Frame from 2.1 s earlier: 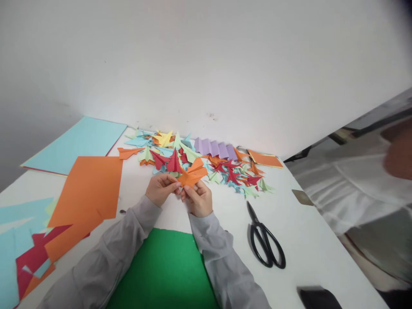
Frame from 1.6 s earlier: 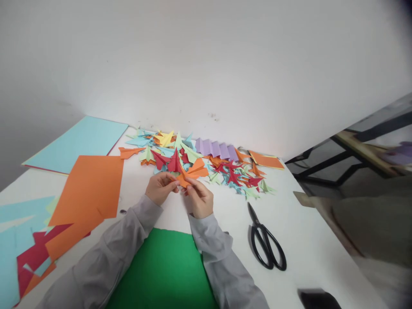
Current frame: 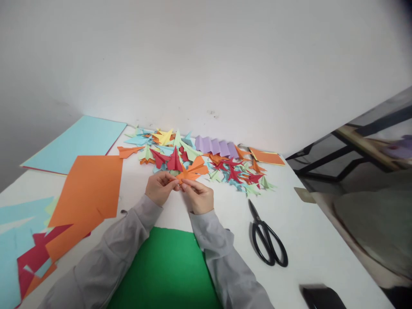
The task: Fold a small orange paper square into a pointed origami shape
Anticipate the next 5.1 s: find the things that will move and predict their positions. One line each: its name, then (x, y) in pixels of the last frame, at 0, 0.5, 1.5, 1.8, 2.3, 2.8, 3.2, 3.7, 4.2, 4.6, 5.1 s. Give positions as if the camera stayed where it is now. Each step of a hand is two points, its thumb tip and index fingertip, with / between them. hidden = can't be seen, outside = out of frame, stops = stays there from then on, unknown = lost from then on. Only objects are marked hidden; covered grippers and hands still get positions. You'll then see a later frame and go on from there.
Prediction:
left hand: (183, 180)/(177, 181) (183, 180)/(177, 181) (180, 177)/(173, 180) (180, 178)/(171, 178) (183, 179)/(173, 174) (184, 182)/(177, 177) (178, 175)/(177, 172) (185, 184)/(178, 173) (185, 187)/(179, 177) stops

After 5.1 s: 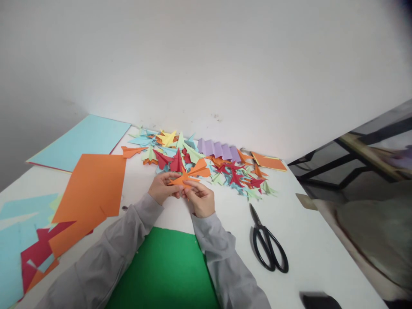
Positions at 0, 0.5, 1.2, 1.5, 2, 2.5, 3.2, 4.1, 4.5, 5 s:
small orange folded origami piece: (181, 181) (182, 182) (183, 181) (184, 182) (183, 190) (182, 180) (186, 182) (181, 182) (181, 180) (184, 179)
left hand: (186, 186)/(181, 178) (184, 186)/(180, 179) (186, 186)/(182, 181) (182, 183)/(182, 177) (182, 178)/(181, 174) (180, 179)/(175, 170) (187, 183)/(184, 181) (184, 187)/(182, 176) (184, 184)/(181, 175) (182, 177)/(182, 175)
right hand: (184, 188)/(183, 182) (186, 189)/(186, 182) (187, 189)/(186, 182) (188, 187)/(189, 181) (191, 192)/(191, 191) (192, 182)/(190, 179) (191, 181)/(190, 183) (185, 187)/(187, 182) (185, 188)/(189, 180) (185, 187)/(187, 185)

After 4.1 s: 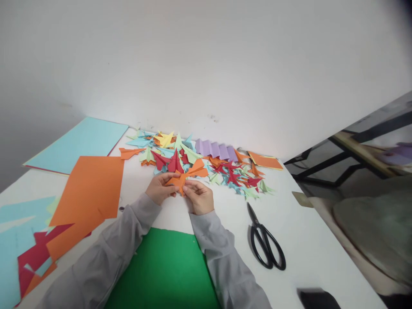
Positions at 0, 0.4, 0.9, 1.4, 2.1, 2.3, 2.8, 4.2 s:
left hand: (182, 188)/(180, 176) (182, 185)/(179, 175) (179, 177)/(180, 175) (178, 179)/(179, 169) (182, 181)/(182, 178) (184, 184)/(182, 180) (183, 188)/(181, 182) (185, 202)/(181, 201)
right hand: (182, 187)/(185, 182) (183, 189)/(187, 180) (183, 188)/(184, 186) (182, 189)/(183, 186) (185, 188)/(187, 182) (185, 187)/(187, 185) (184, 190)/(187, 187) (184, 201)/(185, 200)

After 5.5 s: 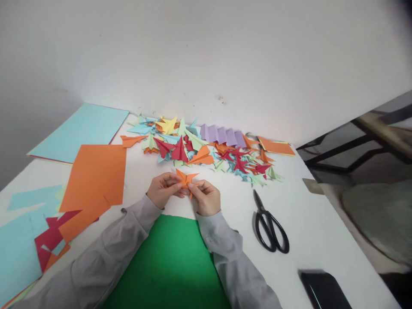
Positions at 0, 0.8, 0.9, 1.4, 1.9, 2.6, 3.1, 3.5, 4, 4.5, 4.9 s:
right hand: (189, 184)/(191, 187) (188, 183)/(192, 188) (188, 184)/(193, 188) (188, 183)/(193, 188) (187, 183)/(193, 188) (187, 183)/(193, 188) (187, 183)/(194, 188) (190, 182)/(192, 188) (185, 185)/(185, 194) (188, 184)/(188, 195) (185, 184)/(184, 198)

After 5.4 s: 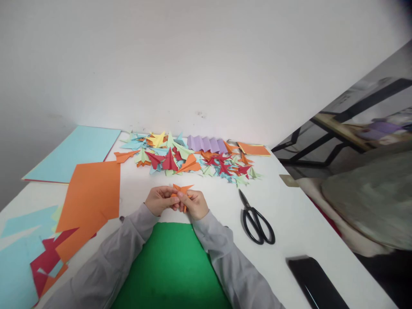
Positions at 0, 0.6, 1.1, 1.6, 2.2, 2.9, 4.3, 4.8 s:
small orange folded origami piece: (182, 191) (181, 190) (179, 188) (177, 187) (174, 182) stops
left hand: (181, 199)/(179, 193) (180, 196)/(179, 192) (178, 192)/(175, 189) (174, 187)/(173, 186) (171, 187)/(172, 182) (179, 195)/(179, 191) stops
right hand: (178, 192)/(181, 207) (181, 189)/(181, 206) (190, 183)/(182, 199) (181, 190)/(183, 188) (175, 196)/(178, 196) (182, 195)/(185, 194) (179, 194)/(178, 193) (180, 192)/(181, 191)

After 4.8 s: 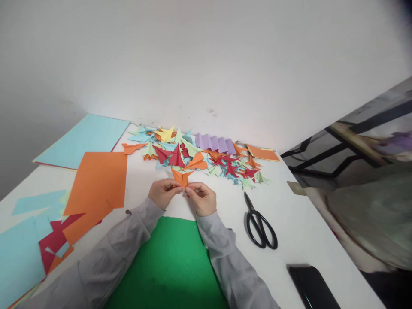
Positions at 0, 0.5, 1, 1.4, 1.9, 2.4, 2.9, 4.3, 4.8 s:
left hand: (185, 189)/(182, 188) (185, 187)/(179, 185) (184, 185)/(173, 183) (183, 184)/(174, 183) (187, 191)/(175, 180) (185, 188)/(175, 181) (184, 186)/(179, 178) stops

